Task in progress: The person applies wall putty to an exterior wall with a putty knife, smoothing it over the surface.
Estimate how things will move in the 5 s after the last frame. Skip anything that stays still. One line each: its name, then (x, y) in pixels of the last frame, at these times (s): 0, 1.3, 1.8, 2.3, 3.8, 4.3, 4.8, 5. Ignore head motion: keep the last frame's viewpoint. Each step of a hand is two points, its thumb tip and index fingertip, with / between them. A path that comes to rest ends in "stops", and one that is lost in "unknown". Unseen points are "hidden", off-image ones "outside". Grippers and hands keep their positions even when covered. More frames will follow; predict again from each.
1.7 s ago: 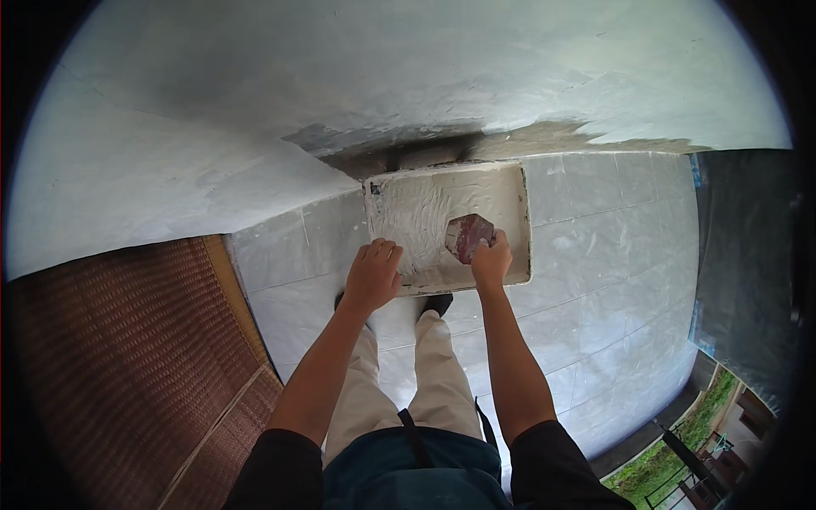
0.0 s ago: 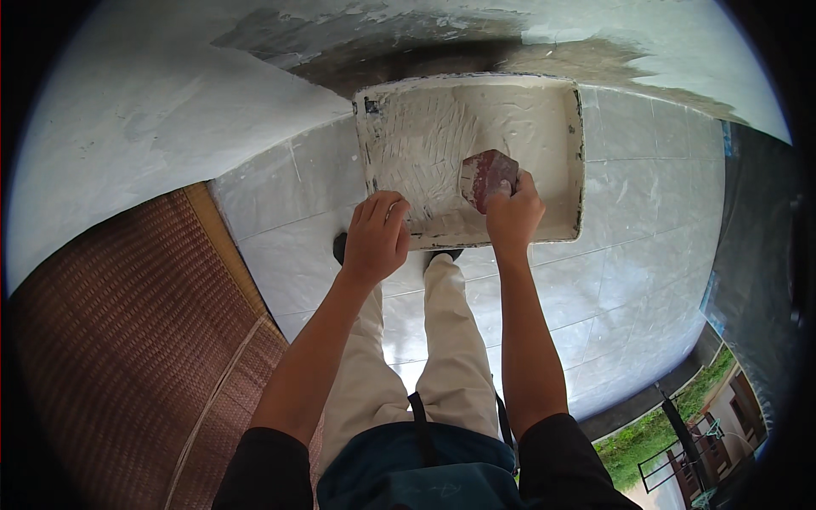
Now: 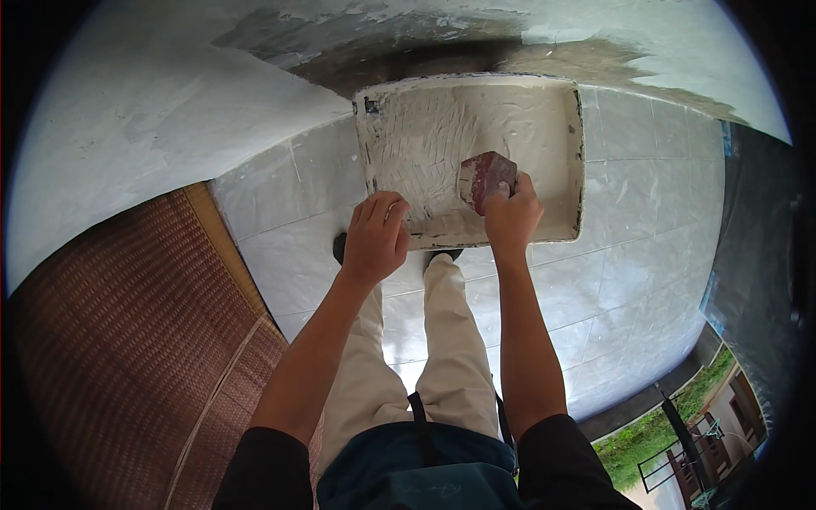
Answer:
red plastic putty scraper: (487, 181) (516, 144) hidden hidden hidden hidden hidden hidden
left hand: (398, 226)/(405, 206) (335, 112)/(345, 59) unknown
right hand: (503, 186)/(507, 173) (544, 162)/(543, 145) unknown

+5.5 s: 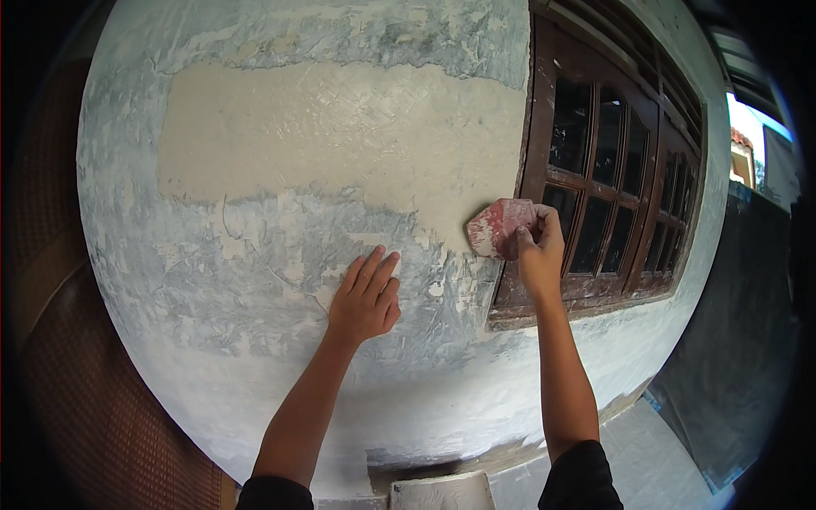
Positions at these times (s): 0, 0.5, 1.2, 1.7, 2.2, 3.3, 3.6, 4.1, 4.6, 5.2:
red plastic putty scraper: (501, 228) (510, 222) (505, 224) (516, 225) (509, 227) (518, 217) (522, 217) (503, 226) (525, 221) (514, 225)
right hand: (521, 228)/(525, 210) (523, 226)/(526, 207) (525, 222)/(525, 202) (530, 225)/(532, 208) (523, 226)/(527, 208) (529, 218)/(533, 203) (532, 216)/(536, 201) (524, 222)/(529, 205) (537, 220)/(543, 206) (533, 221)/(539, 207)

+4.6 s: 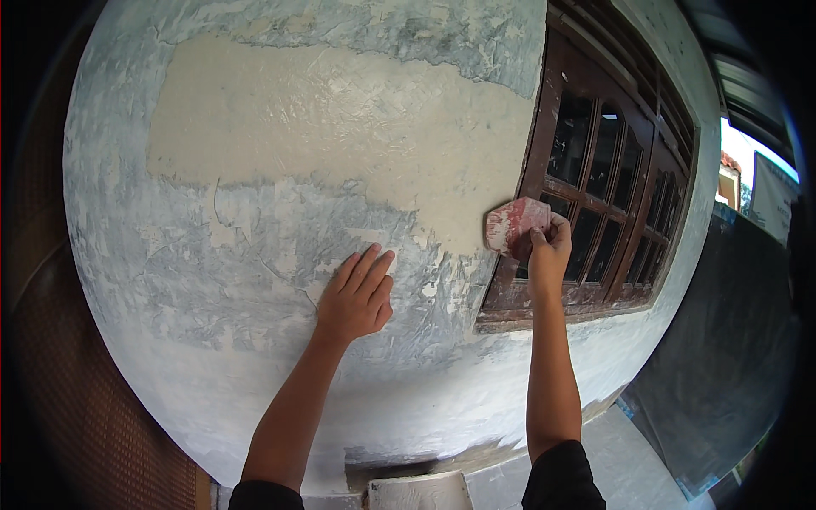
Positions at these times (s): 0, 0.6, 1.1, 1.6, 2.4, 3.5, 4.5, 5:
red plastic putty scraper: (518, 227) (507, 230) (524, 226) (512, 195) (516, 217) (514, 211) (498, 184) (531, 194)
right hand: (530, 227)/(536, 214) (526, 228)/(533, 214) (534, 226)/(540, 215) (538, 191)/(541, 177) (537, 217)/(540, 202) (534, 206)/(533, 192) (524, 178)/(525, 163) (546, 197)/(550, 187)

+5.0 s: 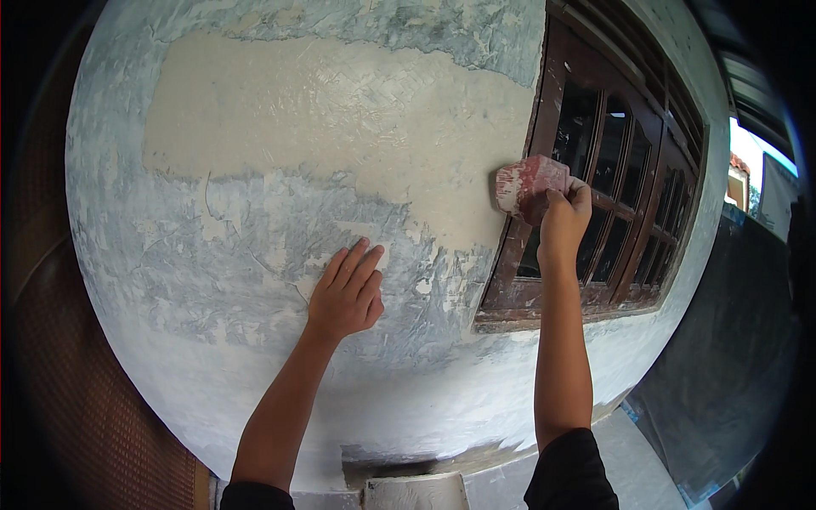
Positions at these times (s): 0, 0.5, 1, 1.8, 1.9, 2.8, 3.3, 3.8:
red plastic putty scraper: (532, 189) (508, 173) (517, 116) (508, 124) (508, 122) (497, 271) (488, 280) (486, 268)
right hand: (548, 191)/(552, 181) (533, 174)/(537, 162) (534, 112)/(537, 100) (536, 120)/(537, 110) (534, 119)/(535, 109) (515, 273)/(522, 266) (501, 283)/(508, 278) (499, 275)/(507, 268)

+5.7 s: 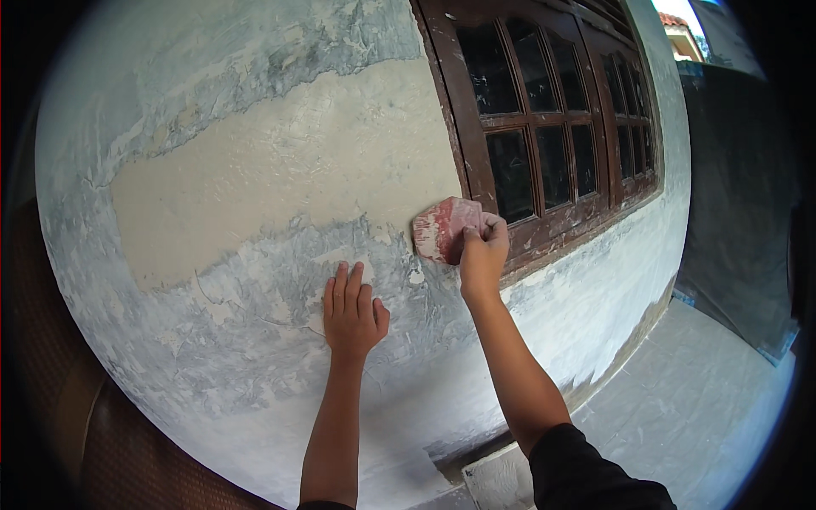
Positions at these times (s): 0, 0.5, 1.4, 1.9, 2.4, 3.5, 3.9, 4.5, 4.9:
red plastic putty scraper: (446, 231) (476, 231) (474, 227) (484, 231) (502, 226) (510, 394) (516, 460) (535, 489) (529, 467)
right hand: (468, 229)/(473, 219) (488, 230)/(493, 222) (493, 227)/(498, 217) (503, 228)/(509, 221) (516, 224)/(521, 217) (525, 387)/(526, 380) (526, 454)/(528, 449) (542, 486)/(543, 483) (536, 465)/(538, 460)

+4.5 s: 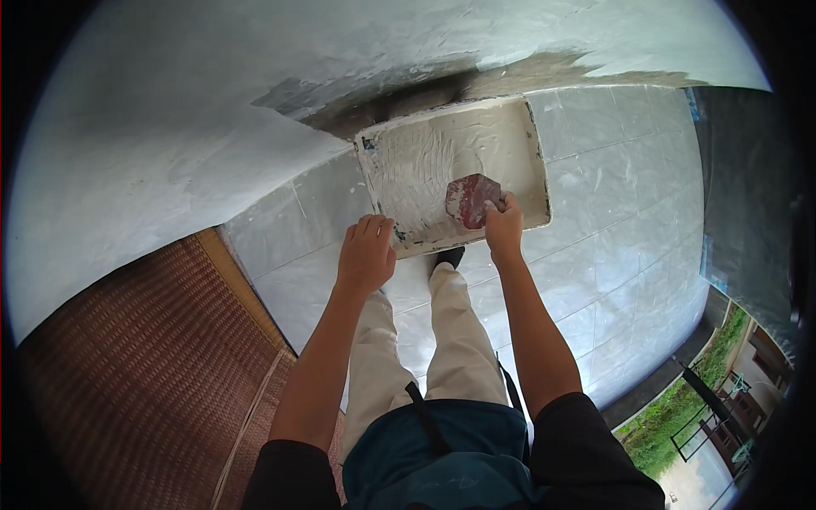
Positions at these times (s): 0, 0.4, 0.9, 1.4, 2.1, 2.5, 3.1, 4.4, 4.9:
red plastic putty scraper: (473, 200) (474, 159) (462, 136) (468, 162) (443, 195) (464, 153) hidden hidden hidden
left hand: (387, 248)/(391, 225) (397, 238)/(401, 213) (393, 231)/(395, 205) (392, 235)/(394, 210) (375, 235)/(376, 208) (323, 165)/(324, 121) unknown
right hand: (485, 202)/(487, 194) (487, 162)/(491, 153) (474, 136)/(476, 127) (480, 161)/(483, 152) (463, 189)/(459, 179) (488, 164)/(488, 144) unknown

